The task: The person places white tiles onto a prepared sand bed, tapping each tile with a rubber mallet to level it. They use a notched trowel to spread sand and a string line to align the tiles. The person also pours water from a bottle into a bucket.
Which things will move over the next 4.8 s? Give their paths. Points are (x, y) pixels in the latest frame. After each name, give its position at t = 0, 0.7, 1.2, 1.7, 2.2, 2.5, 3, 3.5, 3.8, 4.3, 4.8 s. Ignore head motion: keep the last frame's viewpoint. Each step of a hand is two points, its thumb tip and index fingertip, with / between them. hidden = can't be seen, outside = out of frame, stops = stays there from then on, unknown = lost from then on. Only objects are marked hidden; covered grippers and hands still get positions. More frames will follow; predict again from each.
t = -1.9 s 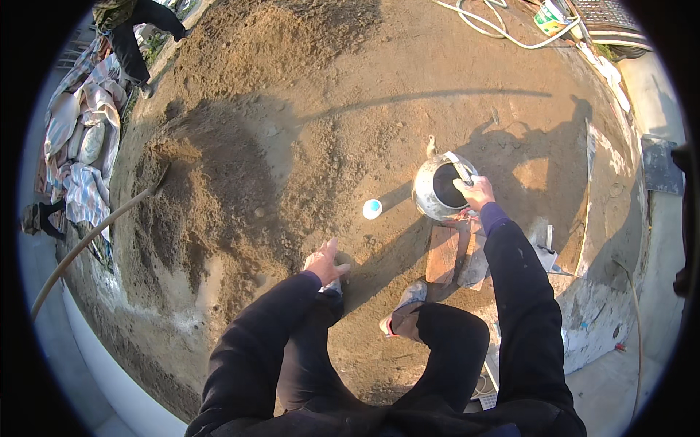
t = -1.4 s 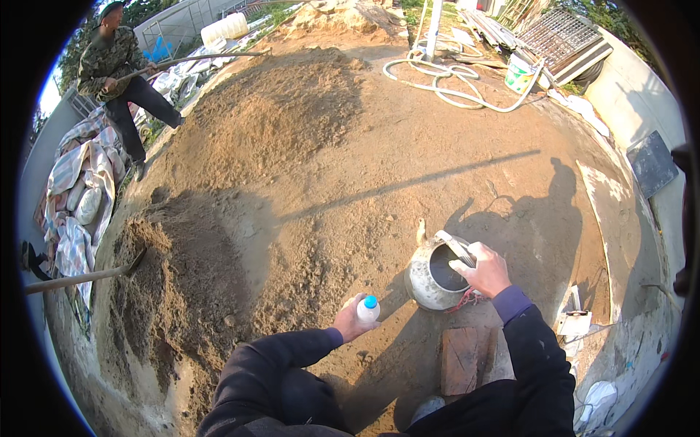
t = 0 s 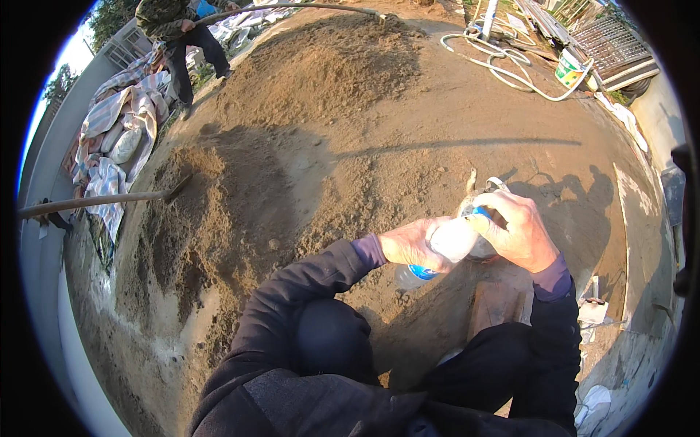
metal kettle: (479, 224) (479, 224) (497, 222) (486, 234) (455, 263) (449, 263) (449, 262) (451, 270) (452, 272) (449, 274) (446, 272)
plastic water bottle: (444, 246) (426, 243) (417, 237) (395, 229) (394, 242) (389, 246) (383, 245) (384, 249) (385, 249) (390, 253) (391, 254)
blue bottle cap: (481, 213) (399, 270) stops
left hand: (447, 272)/(463, 241) (420, 276)/(439, 242) (418, 264)/(423, 227) (399, 249)/(394, 218) (391, 252)/(396, 231) (386, 255)/(394, 235) (385, 258)/(397, 237) (386, 261)/(398, 243) (387, 262)/(400, 245) (392, 267)/(405, 249) (396, 267)/(406, 249)
right hand: (474, 220)/(480, 206) (466, 244)/(471, 227) (494, 207)/(498, 211) (520, 219)/(523, 234) (491, 263)/(503, 274) (481, 271)/(494, 278) (477, 279)/(485, 271) (479, 282)/(485, 282) (475, 283)/(492, 287) (474, 286)/(496, 292) (473, 285)/(496, 292)

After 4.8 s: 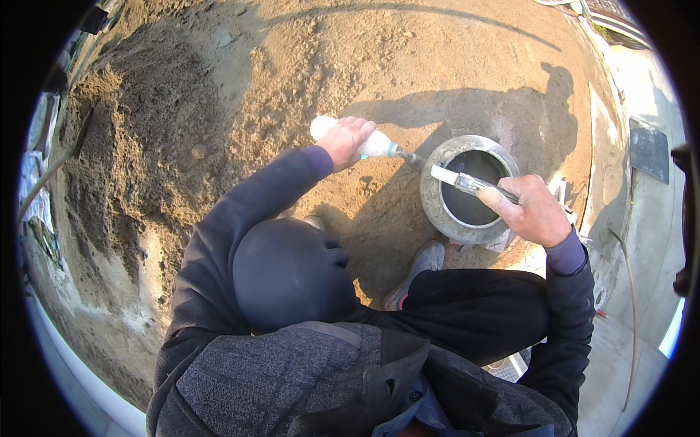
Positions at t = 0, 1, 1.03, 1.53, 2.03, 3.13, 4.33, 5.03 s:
metal kettle: (471, 190) (466, 187) (466, 187) (465, 185) (463, 184) (463, 183) (459, 154) (474, 62)
plastic water bottle: (354, 138) (352, 139) (352, 139) (350, 140) (351, 140) (350, 139) (361, 130) (338, 141)
left hand: (358, 151)/(372, 129) (355, 154)/(369, 130) (355, 154)/(369, 129) (353, 154)/(368, 129) (353, 155)/(367, 129) (353, 154)/(366, 129) (362, 143)/(362, 113) (348, 153)/(342, 123)
right hand: (483, 196)/(506, 206) (481, 193)/(507, 204) (481, 193)/(507, 204) (480, 192)/(506, 202) (479, 191)/(505, 202) (480, 188)/(507, 199) (514, 135)/(518, 149) (511, 35)/(509, 55)

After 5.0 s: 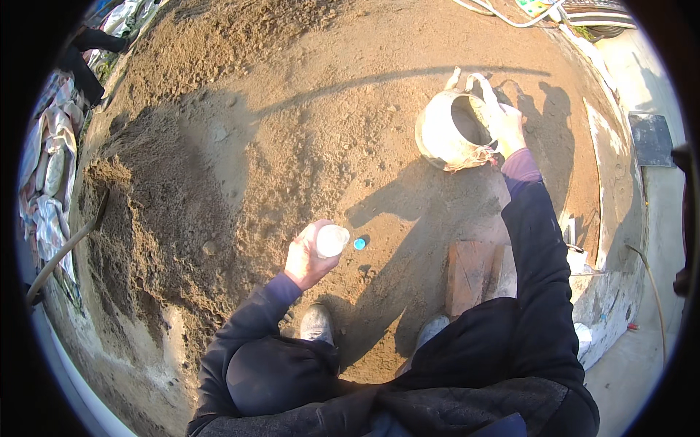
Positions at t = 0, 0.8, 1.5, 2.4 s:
plastic water bottle: (329, 241) (321, 234) (349, 247) (364, 257)
blue bottle cap: (359, 244) (359, 242) (379, 246) (393, 264)
left hand: (340, 252)/(331, 223) (339, 247)/(319, 217) (356, 260)/(348, 230) (367, 273)/(370, 242)
right hand: (489, 90)/(491, 112) (371, 248)/(365, 237) (382, 256)/(378, 241) (395, 273)/(394, 260)

